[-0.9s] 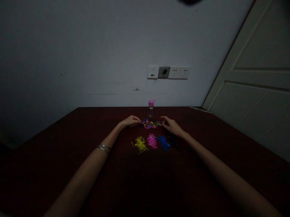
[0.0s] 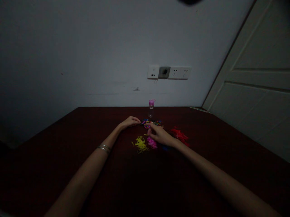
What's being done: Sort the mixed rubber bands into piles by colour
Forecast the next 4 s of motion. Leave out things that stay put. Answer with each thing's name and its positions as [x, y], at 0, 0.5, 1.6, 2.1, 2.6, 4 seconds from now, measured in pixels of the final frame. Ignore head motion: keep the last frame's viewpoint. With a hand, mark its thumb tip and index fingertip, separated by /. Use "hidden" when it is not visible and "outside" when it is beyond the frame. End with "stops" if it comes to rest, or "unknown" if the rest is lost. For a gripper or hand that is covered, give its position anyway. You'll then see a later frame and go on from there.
black rubber band: hidden [142, 125] [170, 134] hidden hidden hidden
left hand: [140, 123]/[141, 123] [140, 126]/[141, 125] [168, 134]/[169, 134] [144, 115]/[143, 115] [141, 114]/[141, 116] [141, 115]/[141, 118]
right hand: [150, 134]/[144, 125] [152, 132]/[147, 123] [170, 121]/[167, 115] [165, 125]/[162, 122] [164, 127]/[159, 123] [153, 132]/[148, 127]

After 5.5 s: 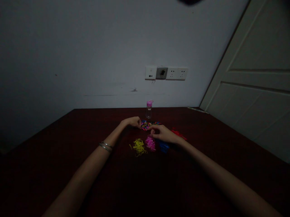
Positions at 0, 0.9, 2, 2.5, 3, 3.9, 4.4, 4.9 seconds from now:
yellow rubber band: hidden hidden hidden [156, 125] [157, 126] [142, 140] hidden hidden
left hand: [140, 129]/[140, 129] [154, 130]/[155, 131] [137, 120]/[138, 120] [138, 119]/[138, 120] [137, 119]/[138, 120] [137, 119]/[138, 120] [141, 125]/[140, 124] [139, 123]/[139, 124]
right hand: [153, 136]/[147, 132] [164, 125]/[160, 122] [162, 129]/[159, 125] [159, 127]/[157, 125] [159, 126]/[158, 126] [145, 140]/[142, 140] [153, 131]/[150, 131] [162, 127]/[159, 127]

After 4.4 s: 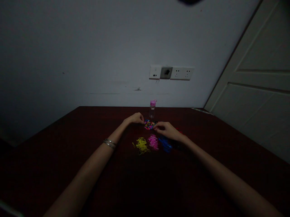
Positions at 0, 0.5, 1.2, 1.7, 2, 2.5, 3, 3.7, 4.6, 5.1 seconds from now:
pink rubber band: [145, 123] [144, 122] [150, 134] hidden hidden hidden hidden hidden hidden hidden
yellow rubber band: hidden hidden hidden hidden hidden [155, 125] [155, 124] [140, 138] hidden hidden
pink rubber band: hidden hidden hidden hidden hidden hidden hidden [149, 124] [153, 131] hidden
left hand: [144, 123]/[143, 123] [142, 122]/[142, 123] [148, 134]/[149, 134] [150, 123]/[147, 126] [146, 117]/[144, 122] [145, 118]/[144, 122] [145, 118]/[144, 123] [148, 125]/[149, 123] [152, 128]/[153, 130] [152, 127]/[153, 128]
right hand: [156, 130]/[153, 130] [165, 126]/[162, 126] [165, 127]/[162, 127] [164, 126]/[160, 126] [159, 129]/[155, 125] [158, 127]/[155, 126] [158, 126]/[155, 126] [145, 139]/[139, 138] [161, 127]/[157, 125] [159, 130]/[154, 127]

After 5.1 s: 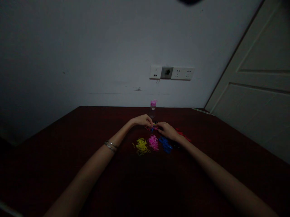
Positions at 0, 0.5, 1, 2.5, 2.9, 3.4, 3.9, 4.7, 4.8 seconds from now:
pink rubber band: hidden hidden hidden [147, 129] [147, 137] [149, 137] hidden hidden hidden
red rubber band: hidden hidden hidden hidden hidden hidden hidden [161, 124] [167, 124]
left hand: [152, 128]/[153, 128] [150, 128]/[151, 129] [149, 125]/[151, 126] [144, 129]/[146, 130] [147, 137]/[148, 136] [147, 138]/[147, 138] [147, 126]/[147, 127] stops
right hand: [159, 130]/[154, 127] [159, 127]/[155, 124] [158, 134]/[152, 131] [161, 129]/[156, 128] [161, 129]/[156, 129] [162, 129]/[158, 128] [158, 130]/[153, 126] [165, 125]/[160, 121] [169, 125]/[166, 122]

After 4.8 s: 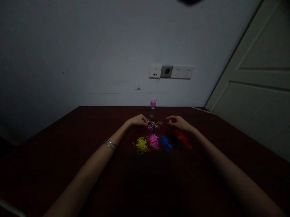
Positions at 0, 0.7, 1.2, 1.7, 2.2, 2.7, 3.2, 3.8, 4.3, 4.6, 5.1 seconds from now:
red rubber band: [167, 123] [175, 126] hidden hidden hidden hidden hidden hidden hidden hidden hidden
red rubber band: hidden hidden hidden [156, 126] [156, 126] [168, 124] [173, 126] hidden hidden hidden hidden
red rubber band: hidden hidden hidden hidden hidden hidden hidden hidden hidden [163, 124] [172, 123]
left hand: [146, 126]/[147, 126] [144, 127]/[146, 128] [145, 126]/[147, 127] [151, 125]/[153, 126] [153, 127]/[154, 128] [145, 119]/[143, 122] [143, 121]/[142, 122] stops
right hand: [170, 124]/[166, 121] [177, 126]/[173, 124] [172, 124]/[168, 123] [158, 128]/[156, 127] [158, 128]/[158, 130] [171, 124]/[170, 125] [174, 126]/[172, 125] [161, 127]/[159, 125] [161, 127]/[157, 122] [164, 124]/[160, 120] [175, 124]/[171, 121]

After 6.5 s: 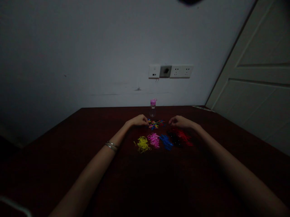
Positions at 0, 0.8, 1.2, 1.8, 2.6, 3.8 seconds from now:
yellow rubber band: hidden hidden hidden [149, 128] [140, 140] hidden
left hand: [148, 125]/[148, 126] [145, 129]/[144, 131] [145, 127]/[143, 130] [143, 123]/[144, 125] [143, 123]/[144, 125] [145, 123]/[146, 124]
right hand: [173, 125]/[169, 125] [159, 128]/[155, 124] [160, 127]/[155, 123] [153, 130]/[147, 127] [146, 140]/[140, 140] [166, 125]/[163, 124]

